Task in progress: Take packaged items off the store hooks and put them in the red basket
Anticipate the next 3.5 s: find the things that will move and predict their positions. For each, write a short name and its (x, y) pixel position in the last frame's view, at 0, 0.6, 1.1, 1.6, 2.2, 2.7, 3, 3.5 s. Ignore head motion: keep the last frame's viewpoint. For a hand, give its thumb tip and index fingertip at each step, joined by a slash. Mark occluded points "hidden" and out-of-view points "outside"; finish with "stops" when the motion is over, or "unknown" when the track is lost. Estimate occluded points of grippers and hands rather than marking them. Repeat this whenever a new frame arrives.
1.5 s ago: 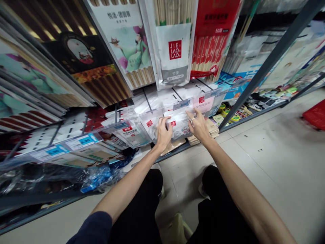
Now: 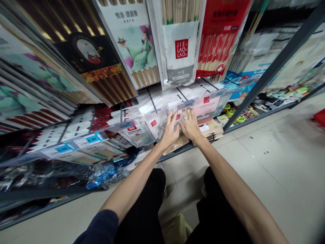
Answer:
left hand: (180, 124)/(179, 111) (180, 123)/(180, 111) (180, 122)/(179, 110) (180, 122)/(175, 110) (179, 118)/(174, 108) (183, 123)/(183, 120) (180, 109)/(182, 112) (180, 112)/(181, 114)
right hand: (180, 121)/(182, 110) (178, 120)/(182, 110) (178, 120)/(180, 110) (178, 119)/(179, 111) (179, 121)/(181, 110) (199, 106)/(194, 107) (198, 103)/(196, 106) (199, 106)/(196, 110)

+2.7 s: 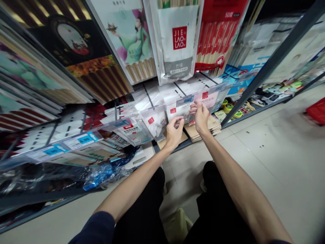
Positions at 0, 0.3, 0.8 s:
left hand: (182, 119)/(182, 117) (179, 105)/(180, 108) (179, 108)/(179, 111)

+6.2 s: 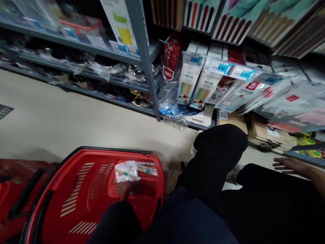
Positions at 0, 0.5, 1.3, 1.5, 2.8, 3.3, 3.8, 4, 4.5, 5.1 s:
white and grey pouch with red logo: hidden hidden (289, 140) (294, 137) (279, 141) (288, 139) (286, 140) (286, 141) (287, 141) (282, 123)
right hand: (276, 156)/(275, 164) (255, 137)/(253, 137) (305, 139)/(298, 138) outside/(317, 135) (299, 133)/(296, 129) (296, 136)/(294, 135) (296, 136)/(293, 135) (295, 136)/(292, 135) (294, 136)/(292, 135) (302, 119)/(298, 115)

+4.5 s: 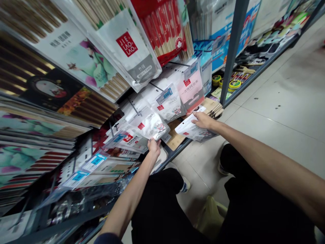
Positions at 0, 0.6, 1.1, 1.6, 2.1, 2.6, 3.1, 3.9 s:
white and grey pouch with red logo: (195, 127) (173, 129) (150, 129) (152, 127) (149, 125) (147, 123) (145, 122) (150, 122)
left hand: (152, 137)/(153, 136) (156, 132)/(157, 130) (136, 130)/(138, 132) (136, 128)/(139, 130) (134, 123)/(137, 127) (132, 125)/(130, 124) (131, 126)/(133, 126) (148, 125)/(149, 125)
right hand: (193, 121)/(192, 120) (174, 117)/(171, 116) (149, 114)/(151, 112) unknown

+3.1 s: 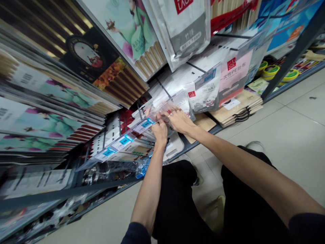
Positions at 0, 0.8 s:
left hand: (160, 112)/(160, 112) (176, 113)/(176, 113)
right hand: (171, 119)/(163, 111) (188, 107)/(186, 108)

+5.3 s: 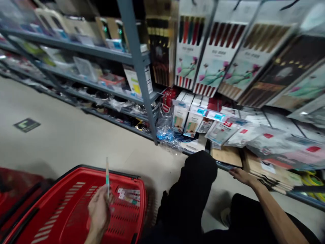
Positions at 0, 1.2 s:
slim chopstick pack with green band: (108, 180) (294, 159)
left hand: (108, 187)/(107, 189) (294, 158)/(285, 157)
right hand: (228, 171)/(230, 173) (302, 176)/(291, 174)

